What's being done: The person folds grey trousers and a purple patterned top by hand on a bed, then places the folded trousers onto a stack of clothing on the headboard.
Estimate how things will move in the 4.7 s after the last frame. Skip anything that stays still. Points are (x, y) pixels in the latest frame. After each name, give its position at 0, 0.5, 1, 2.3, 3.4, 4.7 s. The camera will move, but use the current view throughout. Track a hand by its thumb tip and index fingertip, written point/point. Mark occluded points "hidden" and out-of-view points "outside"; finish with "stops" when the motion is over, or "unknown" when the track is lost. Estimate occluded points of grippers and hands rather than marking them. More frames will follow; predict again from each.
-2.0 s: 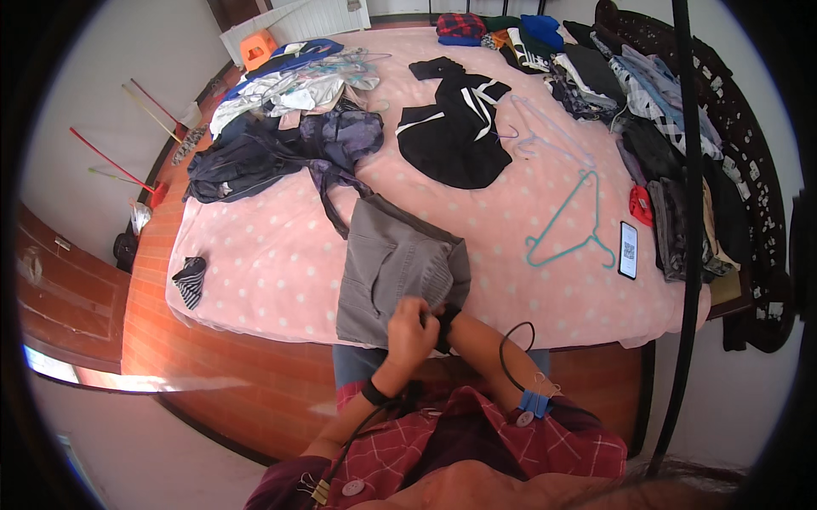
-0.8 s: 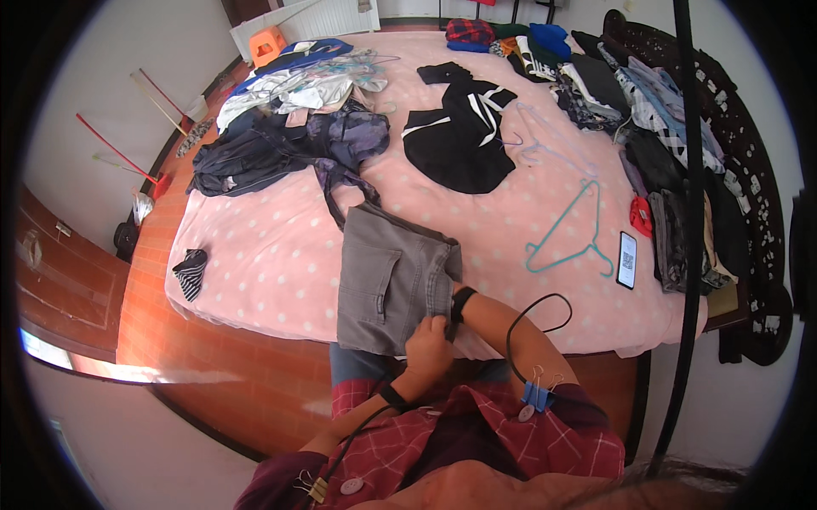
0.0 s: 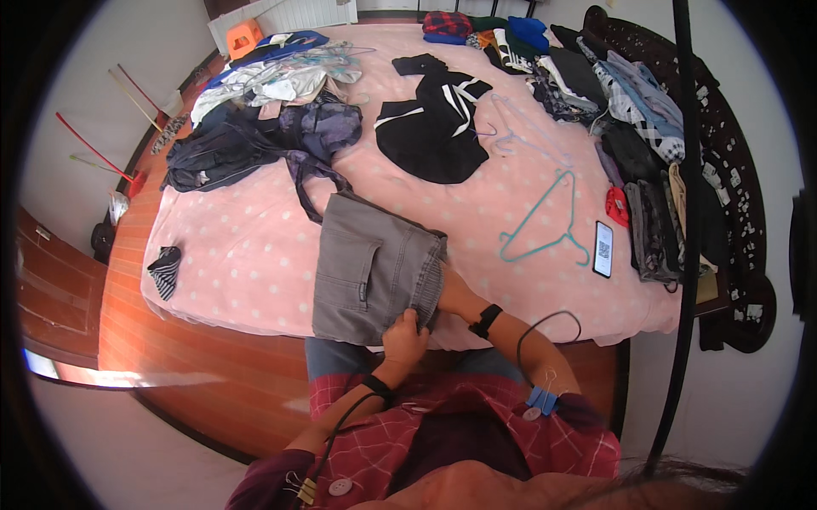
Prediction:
left hand: (422, 329)/(414, 317) (415, 330)/(411, 319) (418, 332)/(414, 321) (422, 333)/(416, 327) (414, 335)/(410, 333) (436, 347)/(432, 342)
right hand: (419, 283)/(415, 269) (441, 238)/(442, 231) (443, 244)/(447, 235) (419, 330)/(415, 327) (397, 324)/(384, 301) (399, 291)/(391, 273)

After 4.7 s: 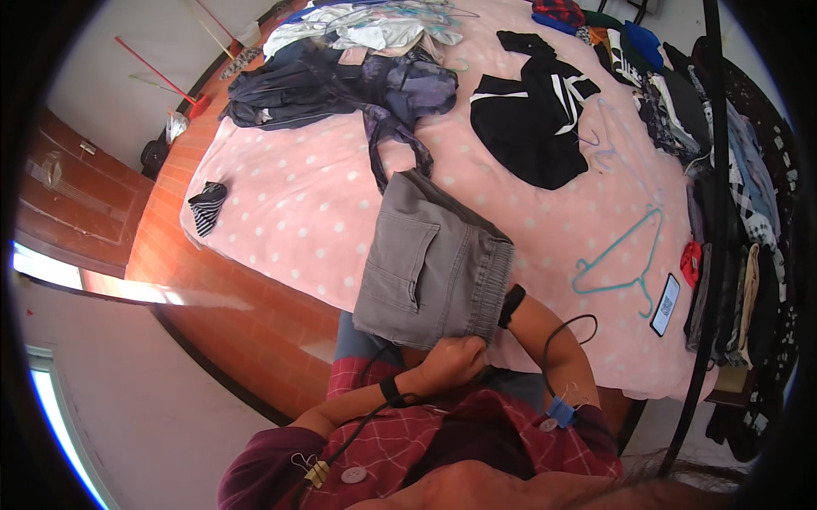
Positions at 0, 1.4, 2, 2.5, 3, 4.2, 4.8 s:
grey trousers: (431, 268) (440, 261) (444, 255) (435, 254) (524, 265) stops
left hand: (480, 353)/(478, 347) (443, 360)/(443, 350) (433, 320)/(432, 332) (373, 260)/(364, 245) (402, 280)/(401, 276) (456, 250)/(454, 252) (449, 264)/(442, 264)
right hand: (457, 280)/(454, 259) (501, 274)/(509, 267) (492, 302)/(487, 306) (481, 268)/(485, 253) (561, 266)/(569, 239) (517, 326)/(518, 333) (514, 343)/(513, 353)

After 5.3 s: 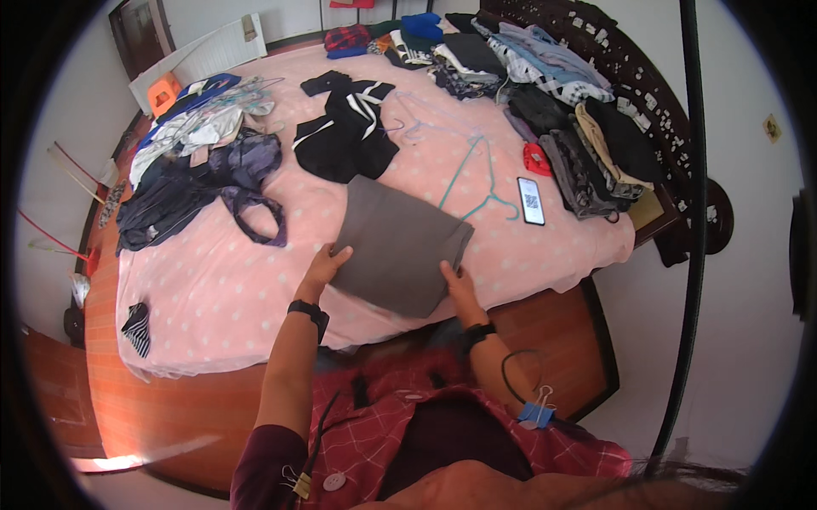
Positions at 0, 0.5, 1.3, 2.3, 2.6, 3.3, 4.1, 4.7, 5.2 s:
grey trousers: (398, 246) (401, 260) (402, 257) (398, 256) (408, 245) (656, 117) (624, 150) (624, 154) (630, 141)
left hand: (348, 249)/(337, 245) (349, 250)/(357, 258) (368, 200)/(346, 202) (357, 252)/(354, 248) (364, 237)/(367, 242) (614, 74)/(604, 72) (455, 177)/(452, 183) (500, 189)/(498, 194) (609, 159)/(574, 154)
right hand: (443, 263)/(448, 259) (445, 282)/(441, 291) (465, 243)/(470, 258) (431, 280)/(433, 279) (450, 253)/(442, 257) (665, 149)/(659, 149) (634, 185)/(625, 181) (638, 188)/(628, 189) (648, 155)/(653, 153)

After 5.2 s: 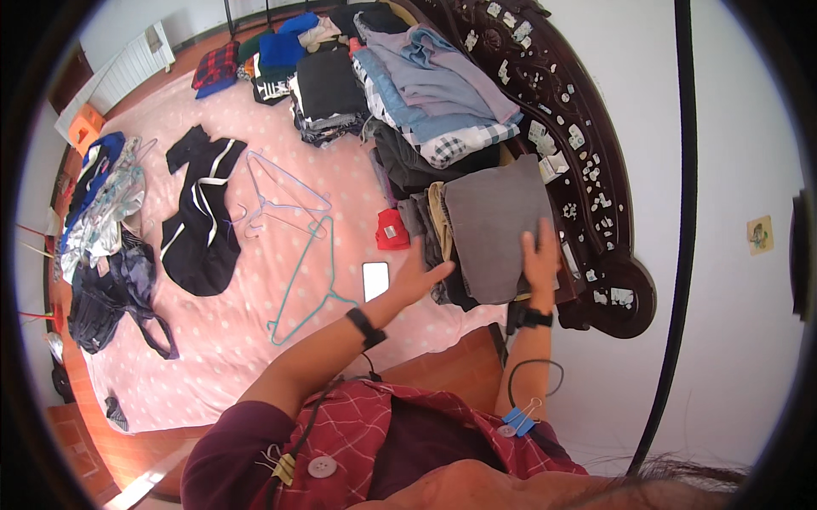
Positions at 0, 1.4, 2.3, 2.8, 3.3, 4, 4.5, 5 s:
grey trousers: (498, 227) (480, 203) stops
purple patterned top: (131, 277) (131, 277) (131, 277) (131, 277) (130, 288) (130, 349) (193, 372) (177, 400)
left hand: (450, 266)/(419, 238) (469, 198)/(465, 174) (265, 342)/(257, 334) (221, 395)/(223, 393) (191, 442)/(194, 442) (151, 334)/(164, 327) (241, 403)/(238, 403) (228, 420)/(230, 419)
right hand: (529, 239)/(545, 224) (509, 219)/(525, 209) (523, 220)/(527, 207) (278, 286)/(270, 272) (158, 338)/(160, 322) (223, 443)/(232, 435) (344, 382)/(346, 369) (272, 376)/(257, 368)

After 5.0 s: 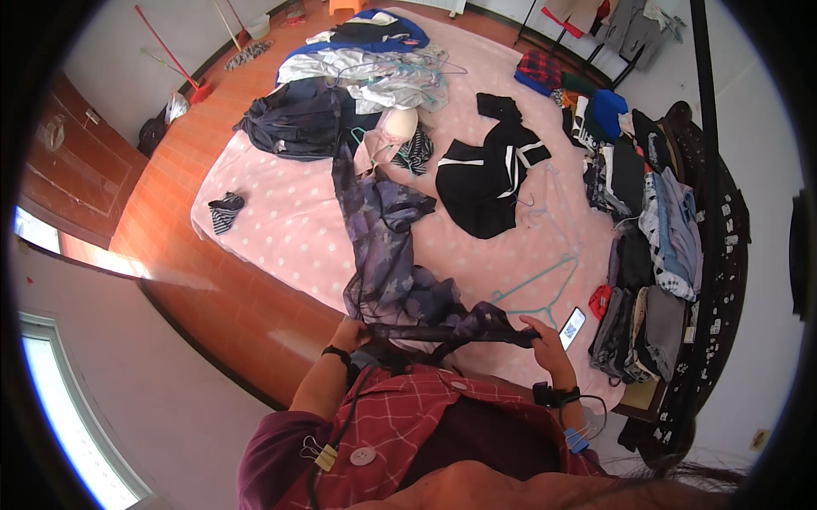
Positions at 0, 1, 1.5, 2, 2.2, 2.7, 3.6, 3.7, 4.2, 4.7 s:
purple patterned top: (396, 278) (385, 314) (376, 316) (369, 306) (372, 307) (417, 266) (447, 248) (441, 237) (417, 240) (434, 246)
left hand: (365, 322)/(367, 323) (305, 373)/(309, 372) (326, 324)/(327, 325) (340, 268)/(344, 264) (338, 269)/(341, 268) (352, 164)/(354, 170) (325, 154)/(326, 134) (321, 157)/(324, 135) (322, 178)/(335, 169) (373, 174)/(389, 163)
right hand: (532, 334)/(526, 320) (511, 367)/(507, 363) (445, 309)/(454, 295) (431, 309)/(433, 299) (437, 329)/(443, 326) (508, 320)/(484, 299) (589, 256)/(598, 234) (585, 247)/(597, 225) (537, 262)/(540, 248) (494, 230)/(491, 212)

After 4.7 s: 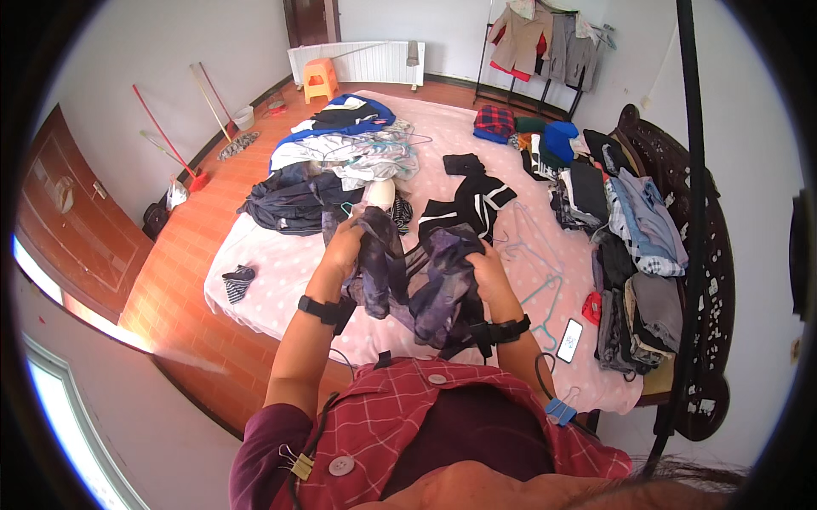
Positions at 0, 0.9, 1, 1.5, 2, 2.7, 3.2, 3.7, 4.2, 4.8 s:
purple patterned top: (421, 278) (435, 280) (436, 282) (389, 253) (421, 276) (401, 273) (411, 265) (397, 261) (388, 255) (375, 275)
left hand: (364, 225)/(375, 216) (400, 289)/(398, 288) (405, 296)/(404, 296) (403, 212)/(404, 196) (418, 247)/(422, 232) (431, 308)/(438, 300) (414, 308)/(421, 294) (376, 337)/(380, 323) (388, 293)/(390, 274) (395, 286)/(401, 266)
right hand: (466, 253)/(461, 241) (451, 255)/(449, 247) (449, 255)/(446, 248) (396, 330)/(410, 324) (450, 270)/(448, 262) (408, 279)/(396, 261) (395, 318)/(368, 300) (373, 328)/(349, 316) (377, 331)/(359, 319) (372, 350)/(348, 338)

